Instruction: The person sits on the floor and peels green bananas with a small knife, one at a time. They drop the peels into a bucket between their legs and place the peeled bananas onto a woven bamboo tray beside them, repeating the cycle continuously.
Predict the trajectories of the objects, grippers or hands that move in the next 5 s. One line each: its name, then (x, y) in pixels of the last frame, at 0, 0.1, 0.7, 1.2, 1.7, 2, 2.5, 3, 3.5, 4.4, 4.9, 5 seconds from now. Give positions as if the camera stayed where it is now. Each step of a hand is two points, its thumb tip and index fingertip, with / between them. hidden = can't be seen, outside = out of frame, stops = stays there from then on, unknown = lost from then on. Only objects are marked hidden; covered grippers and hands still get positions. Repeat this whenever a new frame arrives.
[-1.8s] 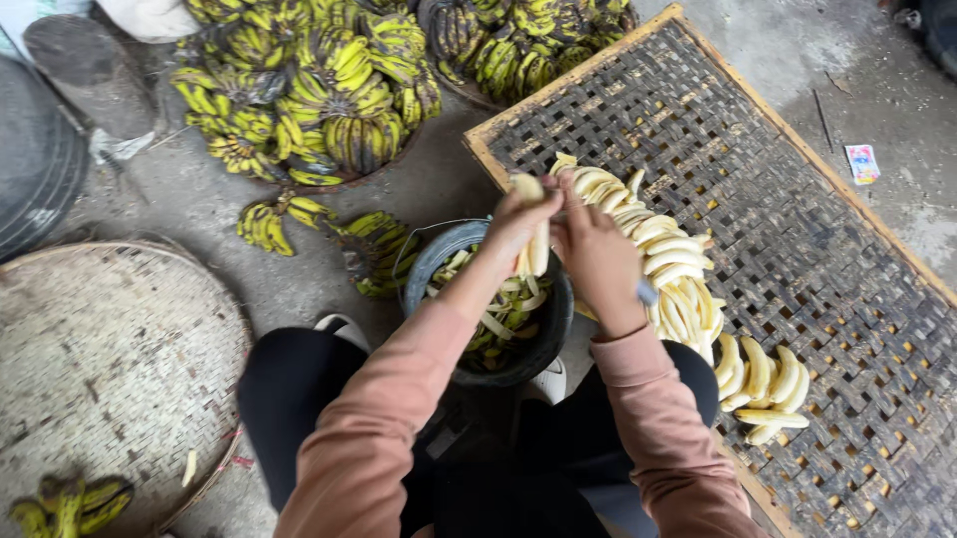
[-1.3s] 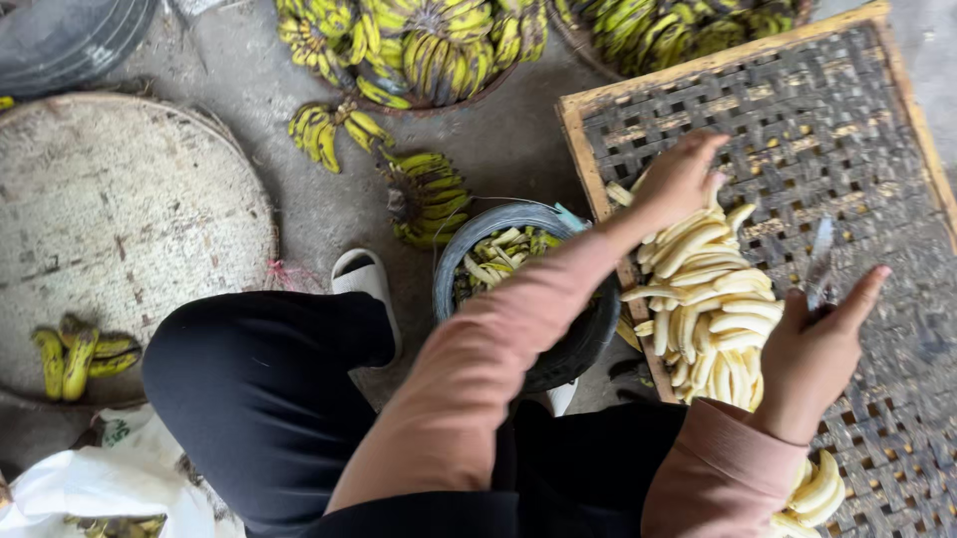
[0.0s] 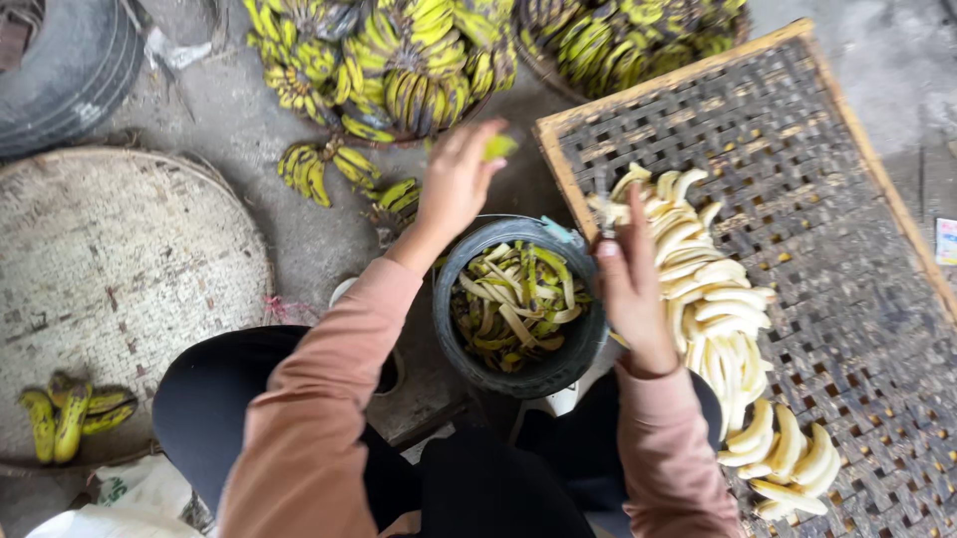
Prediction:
small knife: (604, 209) (587, 223) (569, 232) (558, 282) (615, 225) (565, 275) (603, 223) (609, 239) (525, 248) (518, 251) (666, 262) (694, 264)
green banana: (476, 148) (507, 155) (496, 226) (464, 179) (549, 213) (457, 181) (539, 202) (565, 222) (498, 198) (514, 203) (555, 243) (561, 229)
left hand: (496, 161)/(495, 129) (536, 178)/(557, 146) (540, 245)/(556, 216) (439, 151)/(449, 131) (546, 214)/(551, 187) (442, 141)/(445, 119) (545, 207)/(545, 187) (558, 251)/(557, 186) (480, 151)/(498, 146) (482, 155)/(506, 147) (538, 180)/(576, 178) (554, 176)/(588, 172)
right hand: (607, 249)/(638, 194) (585, 245)/(616, 184) (575, 257)/(580, 225) (561, 245)/(543, 263) (586, 211)/(581, 214) (548, 258)/(549, 252) (581, 211)/(573, 214) (585, 227)/(579, 219) (530, 278)/(545, 219) (531, 264)/(533, 214) (560, 236)/(569, 190) (571, 235)/(588, 190)

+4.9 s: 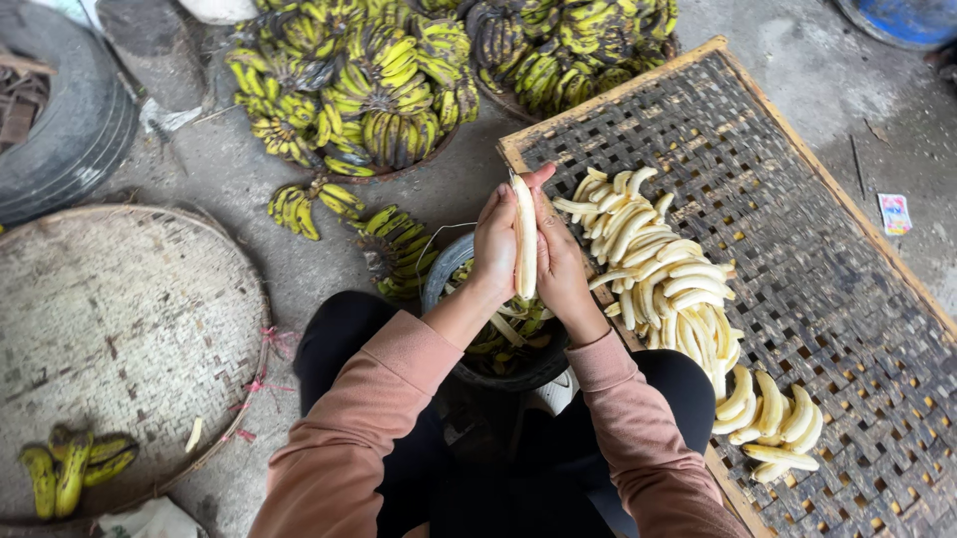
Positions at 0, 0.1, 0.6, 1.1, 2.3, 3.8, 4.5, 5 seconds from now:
small knife: (629, 245) (654, 245) (769, 243) (730, 229) (542, 211) (562, 245) (561, 211) (574, 233)
green banana: (525, 236) (531, 227) (637, 179) stops
green banana: hidden hidden hidden hidden (471, 191) (527, 237) (518, 219) (443, 191)
left hand: (503, 183)/(536, 178) (519, 181)/(548, 175) (657, 173)/(650, 137) (420, 273)/(417, 257) (497, 207)/(516, 174) (522, 236)/(513, 203) (525, 231)/(513, 205) (423, 180)/(417, 174)
right hand: (530, 232)/(532, 190) (542, 233)/(550, 190) (754, 270)/(819, 232) (734, 264)/(770, 225) (546, 232)/(557, 177) (544, 230)/(540, 230) (526, 215)/(530, 207) (547, 228)/(555, 213)

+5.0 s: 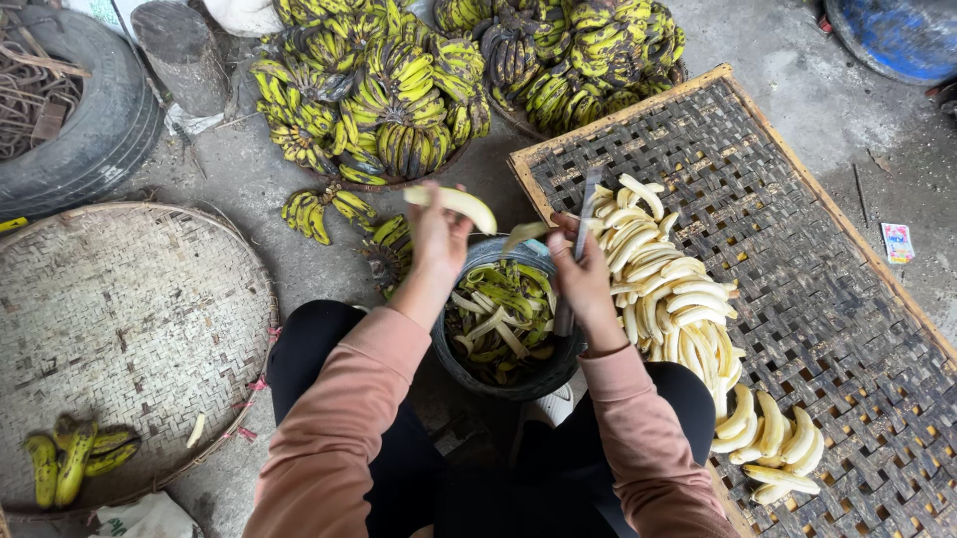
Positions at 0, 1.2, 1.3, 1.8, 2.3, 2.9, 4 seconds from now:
small knife: (579, 247) (559, 243) (527, 253) (485, 261) (588, 282) (689, 303) (705, 239)
green banana: (453, 202) (476, 209) (460, 217) (467, 214) (503, 238) (615, 257) (640, 195)
left hand: (435, 190)/(428, 184) (443, 178)/(447, 161) (425, 172)/(439, 156) (429, 167)/(455, 160) (474, 189)/(495, 190) (651, 238)/(653, 228) (425, 279)/(412, 278)
right hand: (553, 240)/(561, 227) (566, 240)/(548, 209) (534, 261)/(526, 216) (503, 289)/(497, 241) (514, 260)/(510, 219) (659, 270)/(679, 219) (703, 276)/(744, 238)

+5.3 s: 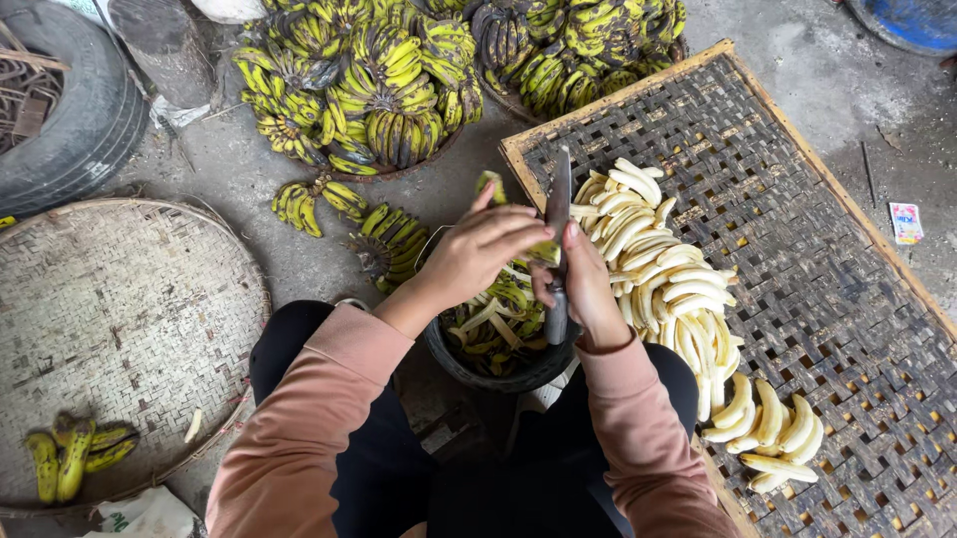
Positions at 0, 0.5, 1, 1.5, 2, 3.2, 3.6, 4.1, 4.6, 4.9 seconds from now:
small knife: (558, 239) (557, 228) (573, 250) (565, 205) (601, 222) (544, 227) (562, 224) (551, 232) (526, 244) (511, 235)
green banana: (501, 209) (485, 202) (430, 173) (527, 214) (452, 171) (480, 215) (514, 238) (438, 197) (485, 208) (458, 205)
left hand: (525, 246)/(545, 224) (492, 211)/(488, 187) (423, 168)/(421, 150) (531, 228)/(529, 198) (408, 157)/(427, 149) (460, 165)/(490, 155) (494, 189)/(539, 185) (395, 165)/(418, 153) (454, 157)/(488, 150) (415, 160)/(434, 156)
right hand: (572, 224)/(541, 244) (533, 225)/(540, 200) (549, 232)/(546, 238) (541, 208)/(540, 206) (568, 218)/(570, 207) (539, 254)/(549, 238) (529, 218)/(527, 216) (538, 257)/(546, 250) (497, 250)/(492, 242) (520, 259)/(520, 211)

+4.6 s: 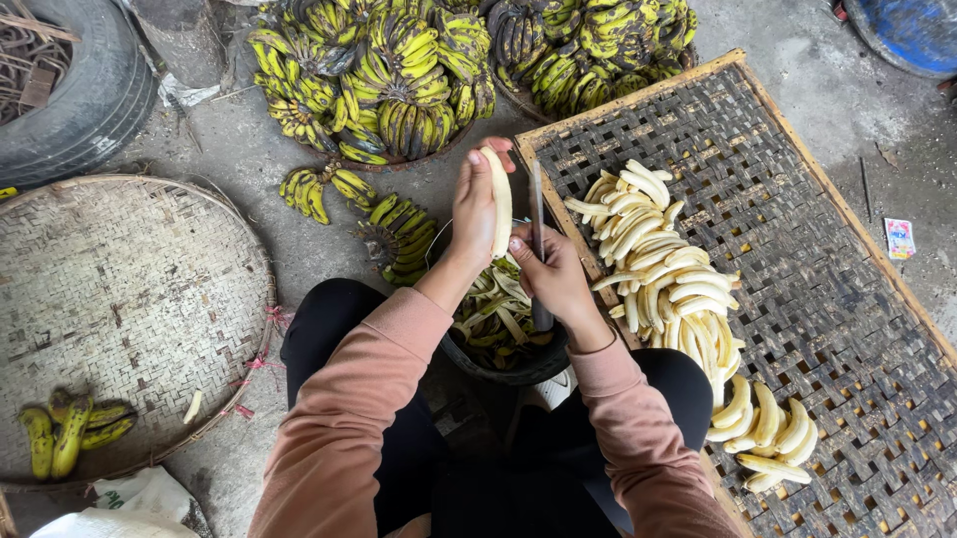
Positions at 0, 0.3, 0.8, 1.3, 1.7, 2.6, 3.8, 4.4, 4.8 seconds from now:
small knife: (538, 239) (526, 229) (491, 238) hidden hidden (763, 263) (708, 235) (537, 239) (521, 247)
green banana: (499, 202) (471, 198) (469, 187) (507, 218) (560, 231) (626, 178) stops
green banana: hidden hidden hidden hidden hidden hidden (367, 254) (476, 207) (467, 211)
left hand: (473, 148)/(506, 144) (431, 150)/(450, 147) (442, 149)/(465, 144) (483, 173)/(503, 173) (562, 192)/(587, 185) (400, 263)/(406, 245) (350, 236)/(350, 238) (501, 238)/(511, 219) (488, 248)/(496, 234)
right hand: (509, 244)/(504, 235) (534, 252)/(535, 206) (509, 262)/(500, 220) (520, 242)/(518, 200) (580, 242)/(593, 201) (755, 293)/(804, 260) (709, 265)/(734, 234) (546, 258)/(547, 215) (533, 269)/(533, 234)

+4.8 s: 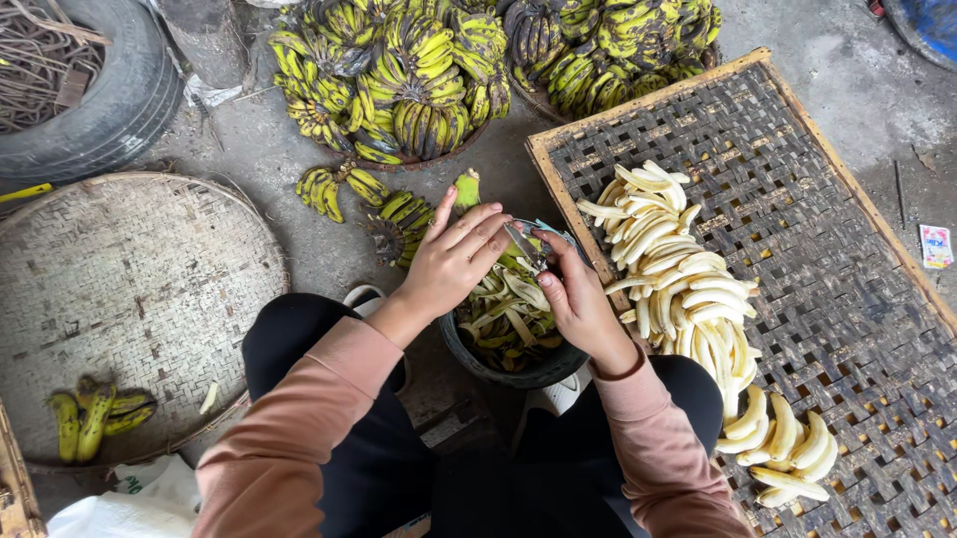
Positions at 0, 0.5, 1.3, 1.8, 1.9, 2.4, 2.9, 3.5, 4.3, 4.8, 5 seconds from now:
small knife: (529, 250) (559, 273) (596, 226) (599, 234) (615, 237) (558, 232) (565, 237) (623, 231) (510, 237) (501, 239) (503, 244)
green banana: (476, 212) (457, 190) (545, 229) (516, 206) (485, 189) (504, 206) (514, 210) (538, 205) (469, 184) (480, 186) (495, 201)
left hand: (496, 250)/(504, 236) (435, 186)/(458, 167) (542, 248)/(540, 223) (528, 212)/(532, 203) (478, 179)/(482, 175) (510, 205)/(492, 192) (529, 230)/(519, 192) (541, 248)/(552, 230) (437, 143)/(457, 132) (443, 141)/(466, 138) (457, 155)/(481, 155)
right hand: (541, 272)/(542, 236) (558, 237)/(547, 251) (550, 231)/(554, 219) (564, 225)/(561, 227) (581, 222)/(579, 224) (526, 252)/(549, 222) (551, 243)/(551, 241) (609, 216)/(611, 216) (525, 265)/(522, 215) (516, 268)/(512, 220) (516, 263)/(517, 216)

